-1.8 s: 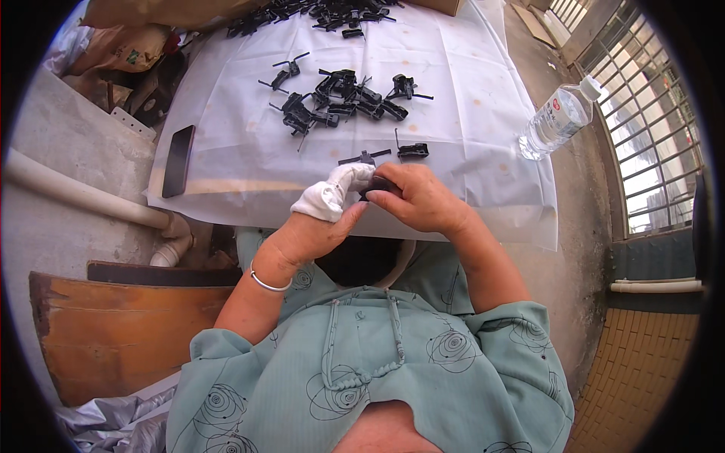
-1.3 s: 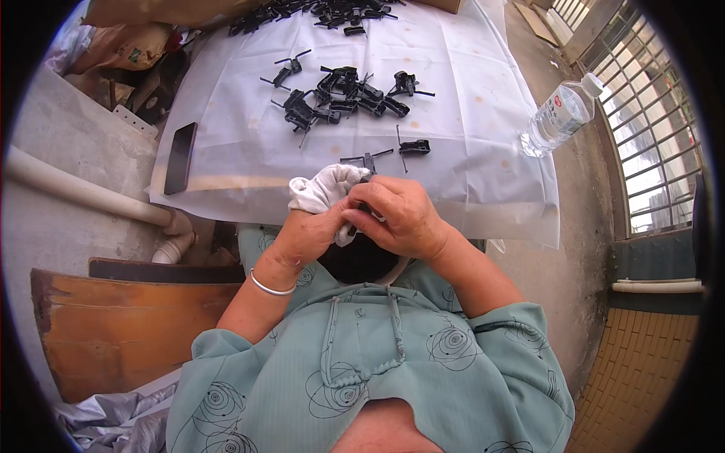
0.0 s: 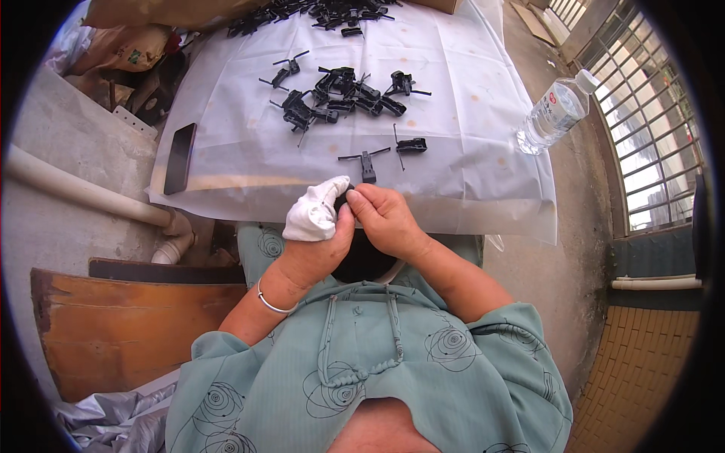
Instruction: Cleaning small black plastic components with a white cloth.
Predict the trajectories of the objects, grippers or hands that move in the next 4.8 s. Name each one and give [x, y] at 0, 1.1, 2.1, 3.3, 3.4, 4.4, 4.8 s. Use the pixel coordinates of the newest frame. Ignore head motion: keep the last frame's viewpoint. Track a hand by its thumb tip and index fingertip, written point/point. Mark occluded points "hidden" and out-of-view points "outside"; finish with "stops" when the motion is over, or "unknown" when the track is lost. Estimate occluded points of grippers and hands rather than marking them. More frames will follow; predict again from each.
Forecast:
black plastic component with pins: [367, 168] [367, 168] [349, 188] [348, 200] [347, 197] hidden hidden
black plastic component with pins: [411, 146] [411, 146] [411, 146] [411, 146] [411, 146] [400, 154] [351, 185]
left hand: [347, 205]/[345, 181] [345, 212]/[349, 191] [346, 193]/[350, 180] [349, 206]/[358, 185] [351, 209]/[361, 190] [349, 201]/[359, 185] [354, 192]/[354, 172]
right hand: [349, 196]/[356, 210] [349, 202]/[359, 211] [345, 213]/[352, 196] [359, 203]/[363, 196] [358, 202]/[364, 197] [415, 166]/[415, 147] [368, 214]/[365, 187]

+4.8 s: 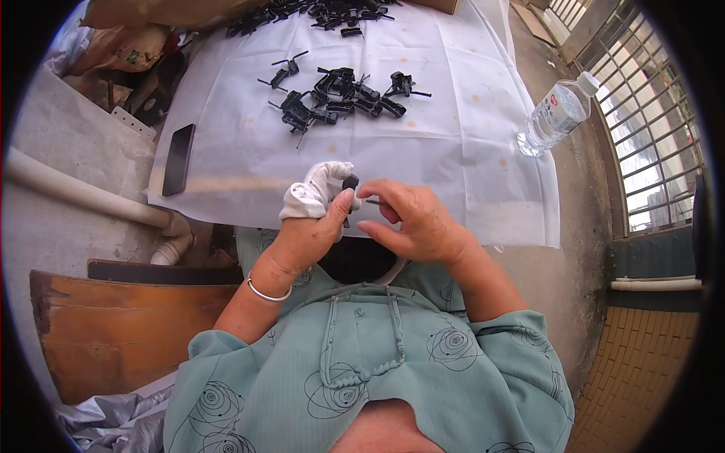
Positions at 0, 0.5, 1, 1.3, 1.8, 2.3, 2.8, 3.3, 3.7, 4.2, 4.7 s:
black plastic component with pins: [350, 187] [348, 189] [331, 180] [342, 196] [342, 189] hidden hidden hidden hidden hidden hidden
black plastic component with pins: [393, 108] [393, 108] [393, 108] [393, 108] [393, 108] [383, 116] [346, 179] [335, 178] [332, 187] [336, 187] [320, 179]
left hand: [354, 194]/[353, 174] [350, 202]/[352, 181] [339, 192]/[339, 165] [344, 202]/[353, 177] [345, 198]/[350, 176] [341, 195]/[347, 175] [347, 194]/[351, 166] [343, 195]/[343, 172] [343, 193]/[341, 168] [344, 195]/[342, 171] [329, 185]/[330, 160]
right hand: [368, 217]/[364, 189] [359, 195]/[364, 203] [362, 196]/[364, 196] [360, 202]/[362, 198] [349, 196]/[356, 204] [390, 125]/[394, 113] [369, 199]/[365, 174] [349, 181]/[361, 190] [345, 180]/[353, 192] [345, 183]/[347, 198] [360, 195]/[357, 184]

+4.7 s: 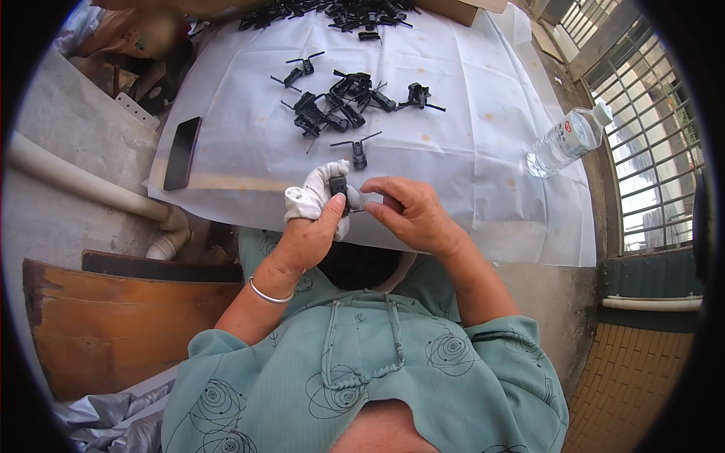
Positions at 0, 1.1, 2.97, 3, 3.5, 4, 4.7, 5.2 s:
black plastic component with pins: [359, 155] [359, 155] [355, 193] [355, 193] [345, 190] [353, 201] [356, 229] hidden
black plastic component with pins: [420, 96] [420, 96] [420, 96] [420, 96] [420, 96] [420, 96] [420, 96] [406, 122]
left hand: [344, 193]/[346, 167] [346, 214]/[351, 191] [354, 210]/[358, 190] [354, 211]/[356, 191] [353, 203]/[350, 174] [356, 220]/[369, 194] [350, 227]/[360, 200] [337, 142]/[349, 111]
right hand: [374, 205]/[371, 194] [349, 202]/[358, 217] [363, 199]/[374, 209] [363, 200]/[373, 210] [366, 198]/[364, 200] [364, 205]/[369, 201] [405, 144]/[414, 147] [411, 141]/[415, 140]

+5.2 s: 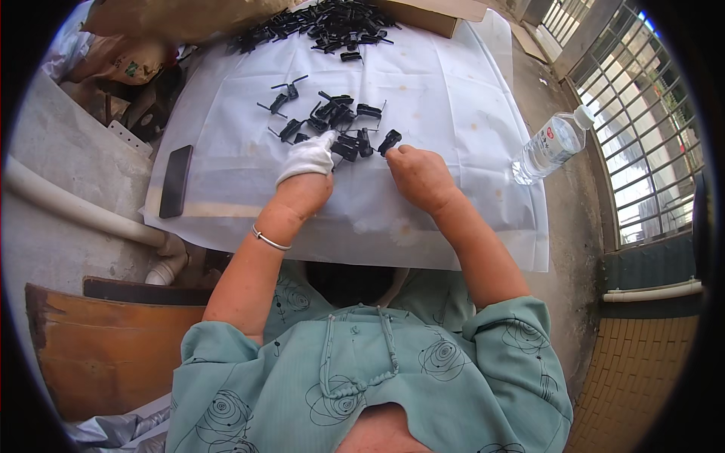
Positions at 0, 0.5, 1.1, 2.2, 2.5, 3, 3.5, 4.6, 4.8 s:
black plastic component with pins: [343, 151] [380, 219] [357, 238] [345, 231] [359, 247] [358, 251] hidden hidden hidden
black plastic component with pins: [390, 142] [387, 201] [387, 201] [387, 201] [387, 201] [387, 201] [393, 186] [357, 242] [356, 242]
black plastic component with pins: [302, 139] [325, 155] stops
left hand: [324, 166]/[333, 135] [351, 220]/[345, 186] [360, 248]/[359, 224] [356, 242]/[355, 216] [362, 261]/[371, 237] [363, 264]/[366, 239] [337, 233]/[347, 227] [359, 247]/[359, 224] [358, 245]/[355, 220]
right hand: [396, 160]/[400, 159] [410, 224]/[418, 225] [370, 279]/[382, 261] [377, 261]/[378, 252] [373, 250]/[379, 248] [364, 256]/[369, 261] [405, 195]/[392, 175] [361, 236]/[372, 248] [359, 236]/[364, 248]

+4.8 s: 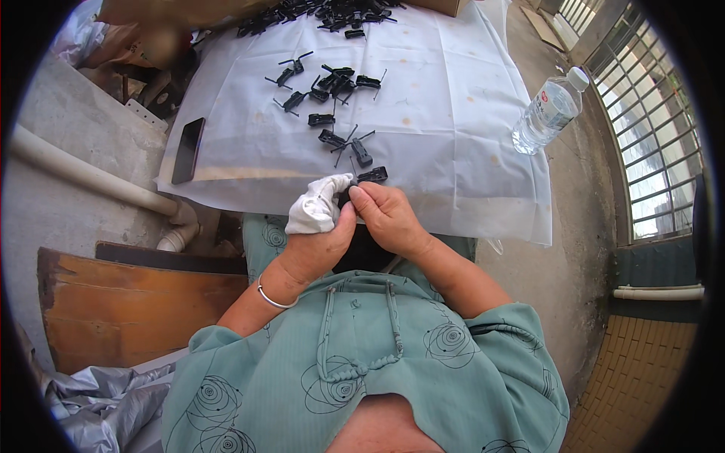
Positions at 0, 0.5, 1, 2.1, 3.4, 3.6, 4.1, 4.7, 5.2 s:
black plastic component with pins: [372, 176] [372, 176] [372, 176] [359, 188] [347, 197] [344, 197] hidden hidden hidden
black plastic component with pins: [361, 153] [361, 153] [361, 153] [361, 153] [361, 153] [361, 153] [362, 153] [346, 177] [343, 187]
left hand: [350, 202]/[348, 179] [343, 206]/[351, 181] [352, 211]/[356, 193] [354, 194]/[356, 174] [350, 209]/[360, 191] [348, 207]/[355, 188] [332, 190]/[332, 163] [342, 182]/[346, 168] [345, 197]/[345, 176]
right hand: [352, 194]/[358, 207] [362, 204]/[365, 198] [356, 205]/[366, 216] [354, 199]/[363, 193] [360, 202]/[369, 205] [354, 199]/[365, 209] [362, 165]/[376, 158] [344, 208]/[348, 188] [352, 192]/[358, 203]

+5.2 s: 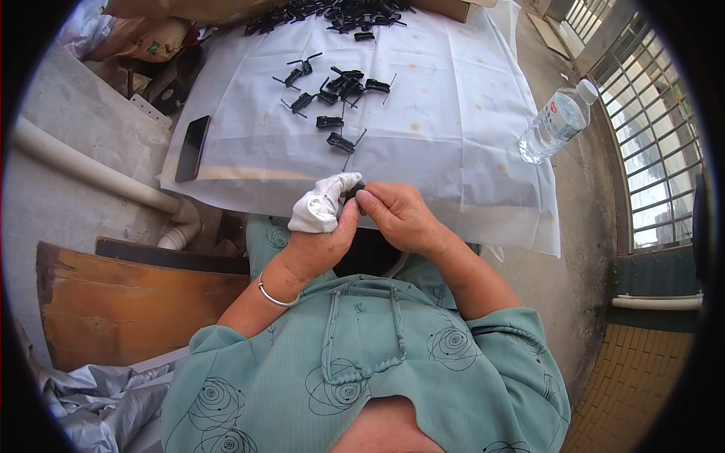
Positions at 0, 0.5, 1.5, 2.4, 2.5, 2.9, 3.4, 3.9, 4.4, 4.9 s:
black plastic component with pins: [352, 191] [337, 182] [343, 204] hidden hidden hidden hidden hidden hidden hidden
black plastic component with pins: [341, 143] [341, 143] [341, 143] [357, 186] [356, 184] [345, 180] [324, 167] [339, 181] [325, 186] hidden
left hand: [353, 202]/[354, 180] [343, 188]/[341, 167] [351, 212]/[355, 187] [354, 184]/[357, 168] [355, 188]/[359, 169] [347, 185]/[349, 165] [333, 174]/[331, 155] [345, 191]/[353, 174] [332, 193]/[335, 177] [309, 179]/[313, 161]
right hand: [360, 197]/[366, 208] [367, 204]/[365, 200] [351, 202]/[359, 211] [355, 174]/[364, 175] [356, 171]/[364, 175] [349, 179]/[353, 193] [359, 189]/[358, 183] [354, 186]/[359, 188] [332, 187]/[339, 194] [353, 122]/[361, 117]

